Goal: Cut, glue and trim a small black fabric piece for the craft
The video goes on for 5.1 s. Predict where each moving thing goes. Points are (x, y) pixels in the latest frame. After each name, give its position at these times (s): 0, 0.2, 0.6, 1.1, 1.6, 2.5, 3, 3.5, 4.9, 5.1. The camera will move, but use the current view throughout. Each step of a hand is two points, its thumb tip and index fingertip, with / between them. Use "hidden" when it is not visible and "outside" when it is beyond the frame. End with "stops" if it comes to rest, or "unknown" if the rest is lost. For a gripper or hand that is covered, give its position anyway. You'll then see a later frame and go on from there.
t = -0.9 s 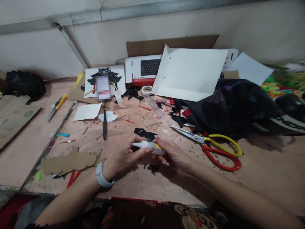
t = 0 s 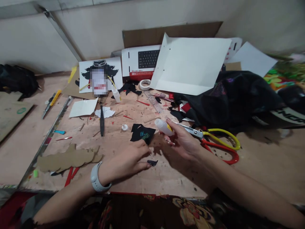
translucent glue bottle with yellow label: (164, 127) (164, 128) (164, 129) (164, 127) (163, 127) (157, 128) (161, 126) (161, 132) (162, 128) (162, 129)
small black fabric piece: (152, 163) (153, 162) (153, 166) (148, 148) (147, 137) (146, 132) (147, 131) (147, 136) stops
left hand: (151, 163)/(151, 155) (150, 165)/(152, 161) (148, 166)/(151, 165) (150, 143)/(148, 147) (147, 137)/(147, 135) (145, 133)/(146, 129) (146, 134)/(147, 128) (150, 137)/(148, 134) (149, 137)/(149, 139) (150, 136)/(148, 138)
right hand: (165, 118)/(163, 123) (164, 119)/(162, 123) (164, 120)/(162, 124) (164, 119)/(163, 126) (162, 119)/(163, 128) (161, 124)/(160, 123) (163, 120)/(162, 125) (164, 124)/(164, 132) (164, 120)/(169, 133) (164, 122)/(169, 131)

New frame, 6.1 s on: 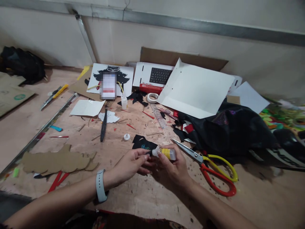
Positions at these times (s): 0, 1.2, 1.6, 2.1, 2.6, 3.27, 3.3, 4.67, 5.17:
translucent glue bottle with yellow label: (165, 154) (171, 147) (162, 151) (162, 166) (166, 169) (162, 169) (162, 167) (159, 162) (158, 162)
white nozzle cap: (127, 137) (129, 133) (145, 147) (144, 152) (146, 157) (150, 169) (150, 166) (143, 155) (143, 155)
small black fabric piece: (148, 153) (143, 168) stops
left hand: (154, 157)/(154, 156) (135, 136)/(130, 138) (152, 147)/(148, 150) (156, 154)/(146, 155) (156, 159)/(146, 156) (149, 173)/(153, 168) (150, 171)/(152, 164) (152, 156)/(145, 158) (152, 152)/(145, 157)
right hand: (159, 151)/(163, 151) (171, 139)/(174, 154) (166, 150)/(163, 149) (158, 174)/(161, 160) (160, 173)/(162, 161) (162, 157)/(156, 168) (163, 155)/(155, 166) (157, 166)/(152, 157) (155, 170)/(154, 156)

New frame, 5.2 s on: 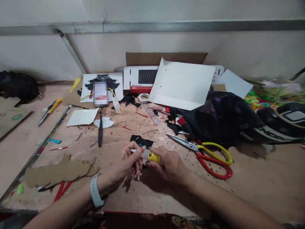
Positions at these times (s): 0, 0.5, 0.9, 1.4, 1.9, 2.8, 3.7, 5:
translucent glue bottle with yellow label: (152, 156) (153, 162) (158, 152) (174, 134) (178, 132) (171, 134) stops
white nozzle cap: (138, 152) (148, 167) (154, 160) (163, 138) (167, 137) (164, 137) (162, 139) (164, 138)
left hand: (145, 147)/(140, 154) (148, 174)/(146, 170) (152, 163)/(148, 155) (145, 167)/(144, 158) (140, 165)/(141, 163) (136, 166)/(137, 167) unknown
right hand: (150, 163)/(149, 152) (149, 151)/(152, 161) (159, 144)/(157, 146) (170, 134)/(173, 133) (168, 133)/(175, 134) (163, 137)/(168, 135) (164, 135)/(168, 134) (166, 134)/(167, 134)

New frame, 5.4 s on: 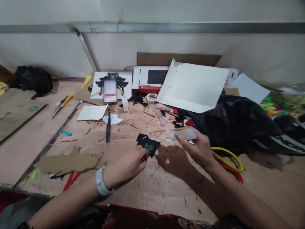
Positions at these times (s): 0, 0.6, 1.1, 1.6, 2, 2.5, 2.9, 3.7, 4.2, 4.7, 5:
translucent glue bottle with yellow label: (185, 135) (179, 134) (186, 134) (188, 135) (186, 135) (176, 138) (176, 141) (183, 137) (178, 139) (182, 135) (179, 138)
white nozzle cap: (170, 137) (169, 137) (173, 137) (174, 138) (173, 138) (166, 142) (167, 143) (170, 139) (169, 141) (172, 137) (169, 141)
small black fabric piece: (143, 159) (148, 160) (152, 161) (152, 158) (153, 161) (153, 157) (153, 157) (152, 154) (152, 147) (156, 155) (155, 154)
left hand: (144, 160)/(146, 161) (151, 162)/(152, 164) (159, 166)/(154, 166) (157, 161)/(154, 161) (157, 163)/(152, 165) (156, 160)/(153, 159) (156, 160)/(153, 159) (156, 155)/(152, 155) (152, 148)/(151, 150) (157, 153)/(153, 155) (158, 156)/(157, 156)
right hand: (174, 135)/(175, 133) (172, 136)/(174, 136) (173, 135)/(175, 136) (171, 138)/(174, 139) (171, 137)/(174, 139) (170, 138)/(173, 138) (178, 131)/(174, 134) (171, 136)/(176, 136) (170, 137)/(174, 138) (181, 128)/(179, 137) (179, 130)/(184, 141)

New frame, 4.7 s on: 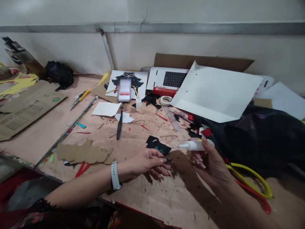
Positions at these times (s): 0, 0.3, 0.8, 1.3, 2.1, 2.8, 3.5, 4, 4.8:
translucent glue bottle with yellow label: (200, 146) (197, 148) (194, 156) (196, 166) (194, 170) (194, 171) (192, 170) (197, 170) (197, 168)
white nozzle cap: (188, 146) (185, 149) (181, 158) (178, 163) (176, 165) (176, 164) (176, 165) (179, 164) (179, 163)
left hand: (170, 160)/(164, 162) (170, 163)/(168, 163) (170, 165)/(168, 165) (171, 166)/(167, 165) (171, 167)/(169, 166) stops
right hand: (200, 138)/(197, 147) (198, 140)/(202, 152) (192, 148)/(191, 154) (184, 159)/(187, 161) (181, 165)/(184, 163) (182, 165)/(184, 163) (181, 165)/(182, 164) (182, 163)/(185, 163) (184, 164)/(186, 163)

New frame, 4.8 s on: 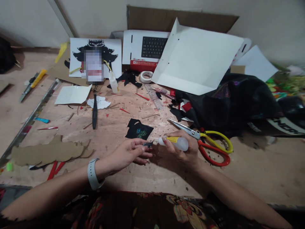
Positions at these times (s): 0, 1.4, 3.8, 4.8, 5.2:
translucent glue bottle with yellow label: (176, 143) (175, 142) (178, 144) (173, 148) (172, 152)
right hand: (164, 141)/(166, 139) (161, 139)/(169, 144) (168, 141)/(168, 140) (162, 147)/(162, 141) (163, 150)/(161, 143)

